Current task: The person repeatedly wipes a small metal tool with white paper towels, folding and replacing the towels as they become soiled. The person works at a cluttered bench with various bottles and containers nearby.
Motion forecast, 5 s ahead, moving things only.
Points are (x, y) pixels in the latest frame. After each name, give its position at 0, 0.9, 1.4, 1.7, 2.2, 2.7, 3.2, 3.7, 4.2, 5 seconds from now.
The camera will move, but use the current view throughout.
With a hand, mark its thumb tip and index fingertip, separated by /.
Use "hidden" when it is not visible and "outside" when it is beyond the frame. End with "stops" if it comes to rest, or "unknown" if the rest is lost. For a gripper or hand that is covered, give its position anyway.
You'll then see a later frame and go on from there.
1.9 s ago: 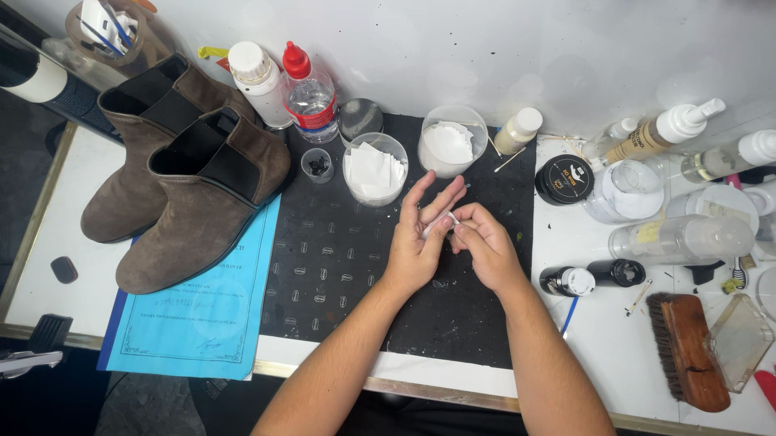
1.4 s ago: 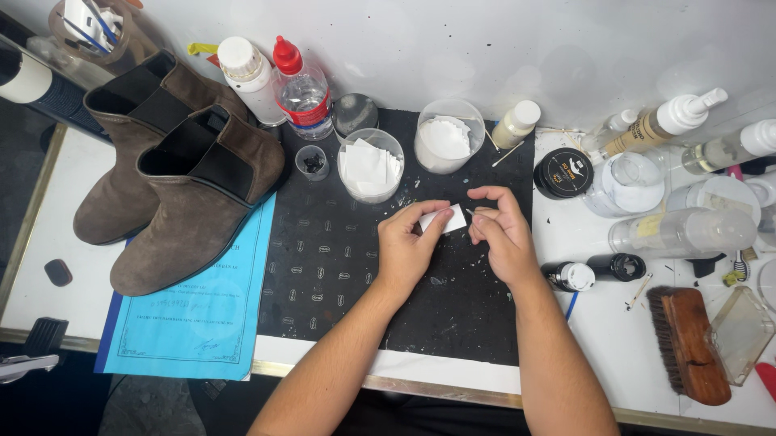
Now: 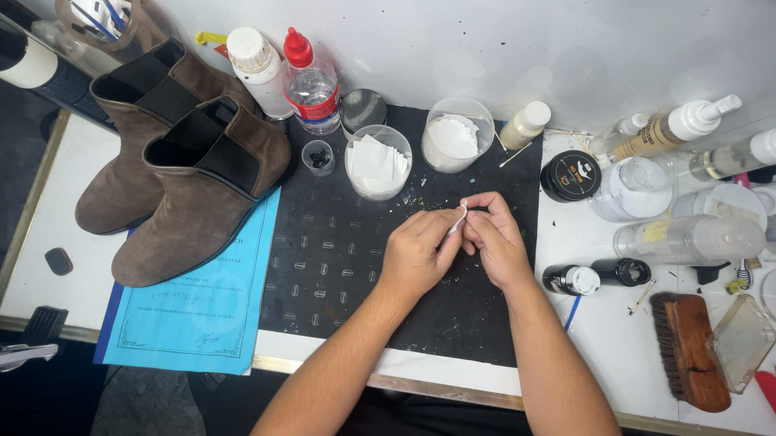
small thin metal tool: (470, 211) (445, 224) (458, 208) (459, 210) (489, 196) (492, 196) (493, 196) (503, 196) (482, 215) (480, 218)
stack of white paper towel squares: hidden hidden hidden hidden hidden hidden hidden (501, 114) (441, 224) (437, 224)
left hand: (456, 226)/(460, 211) (376, 147)/(382, 143) (384, 154)/(385, 152) (399, 161)/(388, 162) (464, 131)/(465, 126) (463, 138)/(466, 128) (458, 124)/(461, 123) (506, 122)/(497, 108) (453, 220)/(436, 225) (458, 230)/(458, 210)
right hand: (473, 212)/(465, 204) (449, 235)/(448, 233) (462, 213)/(464, 211) (464, 212)/(464, 211) (489, 199)/(488, 196) (493, 197)/(491, 196) (493, 197)/(491, 197) (503, 197)/(502, 196) (460, 232)/(474, 207) (465, 218)/(469, 220)

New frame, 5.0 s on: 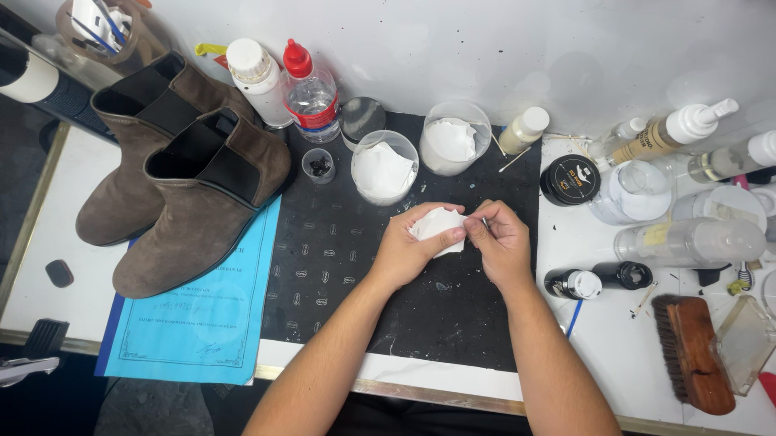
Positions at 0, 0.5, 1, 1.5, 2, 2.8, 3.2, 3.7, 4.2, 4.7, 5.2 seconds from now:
small thin metal tool: (481, 222) (490, 224) (467, 218) (469, 214) (477, 217) (460, 207) (459, 209) (465, 210) (466, 211) (465, 215) (460, 209)
stack of white paper towel squares: (439, 229) (425, 221) (421, 218) (421, 220) (428, 234) (356, 203) (329, 190) (422, 220) (421, 222) (441, 236) (367, 205)
white paper towel square: hidden (451, 228) (450, 224) (452, 222) (454, 218) (394, 179) (381, 167) hidden hidden hidden hidden
white paper towel square: hidden hidden hidden hidden hidden hidden hidden (448, 220) (452, 220) (453, 215) (408, 189)
left hand: (460, 235)/(459, 214) (454, 229)/(443, 221) (443, 221)/(445, 209) (443, 220)/(443, 211) (449, 228)/(449, 216) (380, 184)/(373, 179) (353, 175)/(333, 163) (447, 213)/(449, 206) (447, 216)/(445, 210) (453, 231)/(452, 218) (393, 188)/(382, 185)
right hand: (467, 222)/(470, 224) (468, 221)/(472, 220) (470, 223)/(463, 207) (468, 219)/(461, 211) (465, 214)/(459, 205) stops

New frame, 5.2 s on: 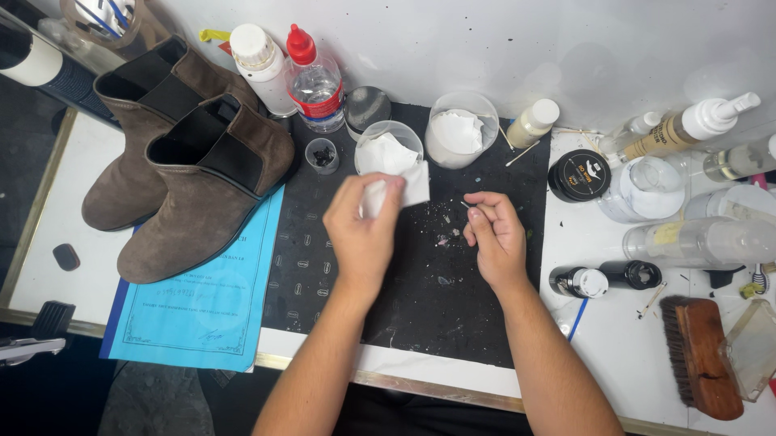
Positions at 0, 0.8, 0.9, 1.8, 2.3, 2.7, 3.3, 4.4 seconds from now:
small thin metal tool: (468, 206) (465, 214) (459, 219) (509, 202) (516, 201) (523, 200) (475, 217) (484, 219)
stack of white paper towel squares: (372, 200) (367, 218) (370, 220) (481, 199) (478, 206) (476, 211) (423, 220) (445, 233)
white paper towel square: (415, 184) (421, 237) (421, 237) (421, 237) (531, 133) (526, 207) (458, 226) (469, 217)
left hand: (399, 183)/(388, 180) (384, 203)/(377, 199) (397, 209)/(381, 204) (493, 198)/(482, 180) (550, 150)/(524, 155) (493, 214)/(489, 208) (439, 224)/(434, 224) (465, 221)/(463, 213)
right hand: (473, 211)/(468, 200) (458, 219)/(456, 205) (443, 232)/(444, 212) (504, 208)/(508, 193) (498, 211)/(521, 208) (525, 201)/(522, 196) (477, 221)/(469, 213) (474, 216)/(469, 208)

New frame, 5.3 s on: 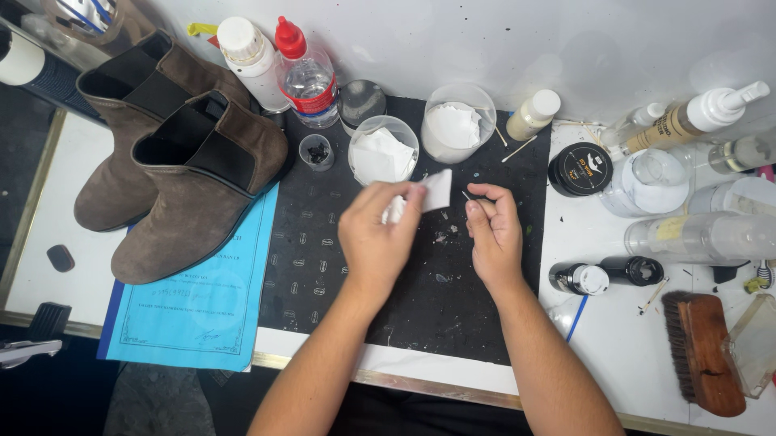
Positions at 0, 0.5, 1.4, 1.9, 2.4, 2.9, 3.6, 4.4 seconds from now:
small thin metal tool: (468, 197) (464, 198) (488, 202) (492, 212) (494, 211) (488, 212) stops
stack of white paper towel squares: (394, 210) (363, 148) (448, 207) (428, 200) (431, 207) (425, 203) (422, 207) (448, 229)
white paper towel square: (436, 190) (392, 153) hidden hidden hidden hidden hidden hidden
left hand: (420, 191)/(413, 188) (383, 157)/(362, 132) (464, 208)/(456, 196) (462, 203)/(455, 183) (442, 185)/(455, 186) (453, 209)/(447, 197) (455, 206)/(450, 197) (472, 215)/(470, 210)
right hand: (471, 206)/(471, 191) (469, 206)/(466, 196) (491, 207)/(488, 191) (474, 209)/(478, 202) (480, 209)/(479, 205) (474, 213)/(476, 210) (480, 207)/(475, 201) (479, 201)/(479, 198)

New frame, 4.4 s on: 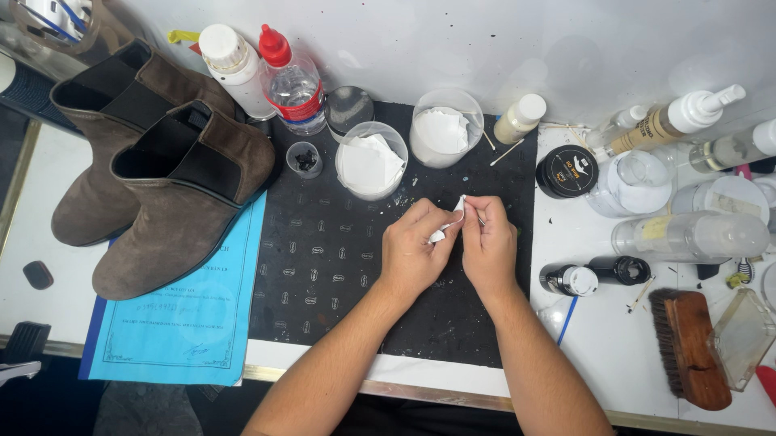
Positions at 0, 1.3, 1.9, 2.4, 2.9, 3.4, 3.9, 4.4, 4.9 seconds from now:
small thin metal tool: (473, 211) (472, 204) (483, 220) (476, 212) (470, 213) (473, 211) (467, 210) (466, 201) (458, 202)
stack of white paper towel squares: (436, 235) (432, 222) (421, 214) (417, 213) (422, 219) (421, 220) (433, 229) (364, 208) (330, 181)
white paper towel square: (460, 207) (368, 164) hidden hidden hidden hidden hidden hidden hidden
white paper towel square: hidden hidden (448, 224) (455, 223) (450, 224) (453, 219) (453, 206) (403, 186) (363, 160)
left hand: (460, 221)/(458, 216) (434, 213)/(442, 183) (438, 203)/(439, 191) (450, 217)/(444, 193) (446, 216)/(447, 200) (448, 216)/(444, 206) (454, 220)/(450, 212) (384, 188)/(380, 186) (358, 163)/(329, 143)

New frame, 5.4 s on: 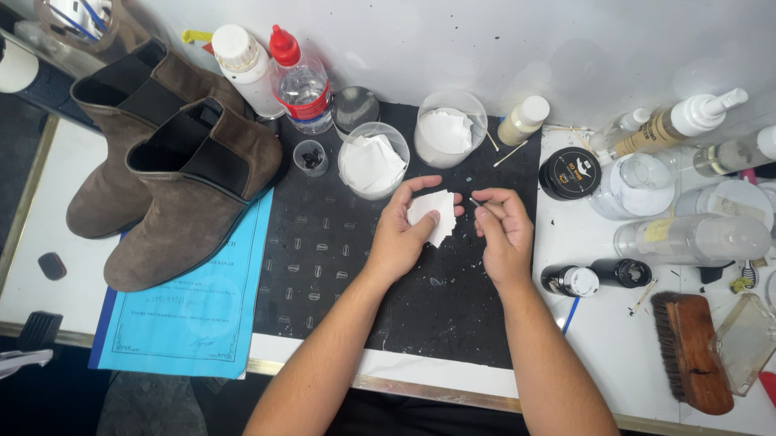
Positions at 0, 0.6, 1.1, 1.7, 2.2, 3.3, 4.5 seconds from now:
small thin metal tool: (479, 205) (484, 222) (483, 219) (491, 220) (501, 200) stops
stack of white paper towel squares: (433, 214) (439, 228) (438, 231) (440, 228) (433, 230) (436, 235) (435, 240)
left hand: (438, 215)/(440, 182) (457, 227)/(456, 210) (458, 230)/(451, 222) (458, 225)/(445, 226) (436, 201)/(446, 204) (450, 216)/(441, 227) (454, 222)/(443, 200)
right hand: (482, 210)/(477, 197) (468, 220)/(468, 206) (473, 220)/(475, 210) (474, 217)/(474, 213) (489, 205)/(490, 208) (478, 208)/(475, 210) (487, 205)/(477, 206)

